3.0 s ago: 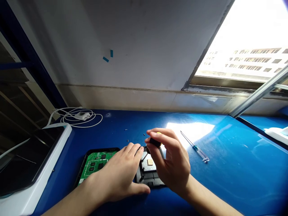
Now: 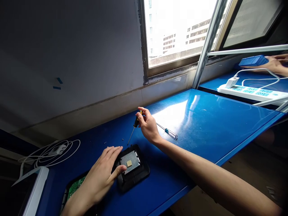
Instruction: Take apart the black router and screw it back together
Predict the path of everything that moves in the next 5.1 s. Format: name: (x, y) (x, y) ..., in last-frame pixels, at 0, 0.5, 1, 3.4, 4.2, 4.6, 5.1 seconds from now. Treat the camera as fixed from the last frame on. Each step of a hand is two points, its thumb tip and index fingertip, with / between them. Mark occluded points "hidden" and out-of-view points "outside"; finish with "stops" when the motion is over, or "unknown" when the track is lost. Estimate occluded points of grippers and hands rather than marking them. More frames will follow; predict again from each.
black and yellow screwdriver: (136, 123) (146, 132) (137, 130) stops
metal heat sink plate with yellow pad: (130, 163) (130, 163) (131, 162) (129, 148) (126, 157) (125, 157) (123, 157)
left hand: (125, 164)/(122, 147) (124, 166)/(123, 153) (130, 187)/(125, 154) (37, 183)/outside (125, 167)/(120, 147) (123, 167)/(117, 149) (121, 165)/(115, 150)
right hand: (138, 113)/(137, 109) (140, 126)/(140, 121) (136, 175)/(128, 151) (132, 153)/(129, 140) (130, 159)/(123, 146) (130, 158)/(124, 145) (131, 158)/(125, 144)

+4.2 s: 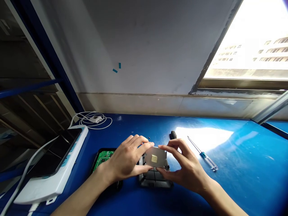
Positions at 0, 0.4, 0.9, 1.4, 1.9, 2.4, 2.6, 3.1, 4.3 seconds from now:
metal heat sink plate with yellow pad: (156, 158) (156, 157) (155, 157) (154, 157) (153, 159) (154, 165) (155, 161) (155, 155) (156, 159)
left hand: (151, 166)/(153, 145) (152, 165)/(153, 146) (150, 162)/(152, 146) (147, 162)/(152, 145) (151, 163)/(157, 150) (154, 173)/(159, 154) (152, 171)/(156, 152) (146, 163)/(151, 146) (146, 163)/(151, 149)
right hand: (160, 162)/(161, 147) (161, 161)/(162, 146) (163, 162)/(164, 146) (162, 164)/(163, 147) (156, 172)/(157, 147) (151, 172)/(153, 149) (154, 165)/(155, 147) (160, 163)/(161, 145) (161, 170)/(161, 149)

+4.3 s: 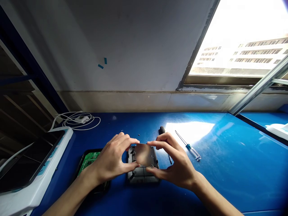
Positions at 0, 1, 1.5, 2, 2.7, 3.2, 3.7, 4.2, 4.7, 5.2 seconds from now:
black and yellow screwdriver: (163, 133) (163, 133) (163, 133) (163, 133) (163, 133) (163, 133) (165, 122) (158, 124) (161, 128) (159, 128)
metal heat sink plate with yellow pad: (144, 155) (143, 157) (144, 152) (142, 158) (142, 160) (144, 162) stops
small black screw: hidden hidden hidden (146, 144) (146, 144) (146, 144) (146, 144) (146, 144) (154, 150) (150, 154)
left hand: (134, 160)/(139, 145) (145, 169)/(144, 146) (136, 161)/(139, 141) (137, 167)/(137, 154) (138, 168)/(137, 156) (139, 167)/(138, 154) (139, 170)/(140, 158) (141, 172)/(139, 159) (144, 177)/(144, 155) (146, 181)/(145, 158)
right hand: (148, 165)/(148, 144) (144, 164)/(145, 144) (148, 164)/(149, 142) (148, 168)/(146, 152) (149, 169)/(146, 154) (161, 132)/(163, 127) (165, 119)/(169, 111) (160, 122)/(166, 113) (163, 123)/(167, 115) (161, 124)/(165, 116)

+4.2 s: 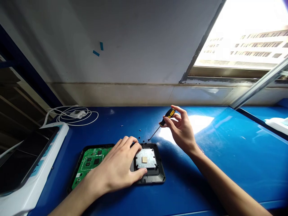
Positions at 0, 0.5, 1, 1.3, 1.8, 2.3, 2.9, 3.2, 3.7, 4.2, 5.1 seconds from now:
black and yellow screwdriver: (165, 121) (168, 125) (166, 125) (167, 125) (169, 125) (172, 126) (165, 132) (160, 136) (151, 149) (152, 144) (146, 150)
small black screw: (148, 140) (156, 146) (152, 150) (152, 150) (153, 149) (153, 150) (152, 151) (151, 152) stops
left hand: (144, 169)/(142, 156) (147, 174)/(146, 152) (150, 179)/(147, 155) (151, 184)/(150, 156) (154, 188)/(154, 153) (152, 183)/(153, 156) (145, 188)/(147, 153) (145, 188)/(146, 152) (145, 188)/(146, 153) (147, 190)/(145, 156) (146, 190)/(145, 155)
right hand: (165, 117)/(170, 108) (168, 119)/(171, 110) (166, 120)/(169, 111) (166, 120)/(170, 110) (167, 122)/(172, 111) (164, 132)/(171, 113) (164, 135)/(162, 118) (162, 136)/(162, 119) (156, 133)/(152, 119) (164, 130)/(159, 115) (164, 134)/(160, 118)

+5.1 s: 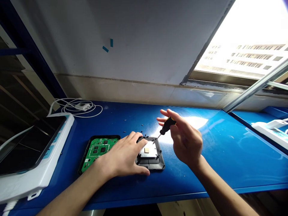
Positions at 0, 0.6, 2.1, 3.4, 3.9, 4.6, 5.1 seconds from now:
black and yellow screwdriver: (166, 127) (166, 125) (165, 127) (166, 126) (167, 127) (170, 124) (164, 118)
right hand: (169, 126)/(168, 111) (162, 127)/(164, 113) (168, 123)/(164, 111) (162, 126)/(167, 116) (166, 126)/(169, 115) (168, 124)/(173, 112) (163, 118)/(169, 108)

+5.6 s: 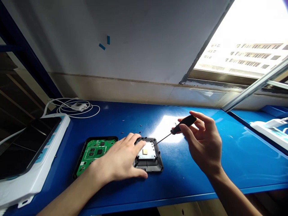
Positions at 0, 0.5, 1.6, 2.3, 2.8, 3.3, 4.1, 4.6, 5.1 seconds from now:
black and yellow screwdriver: (180, 127) (182, 135) (181, 135) (181, 135) (181, 135) (180, 135) (174, 140) (175, 140) (170, 143)
small black screw: (157, 143) (156, 157) stops
left hand: (147, 178)/(147, 147) (151, 180)/(151, 154) (151, 179)/(155, 159) (149, 174)/(154, 159) (149, 174)/(154, 159) (148, 174)/(153, 159) stops
right hand: (180, 127)/(188, 114) (183, 136)/(190, 122) (182, 136)/(190, 123) (182, 135)/(189, 122) (182, 135)/(189, 122) (182, 137)/(187, 123) (178, 145)/(178, 131) (177, 144)/(179, 128) (171, 143)/(168, 128)

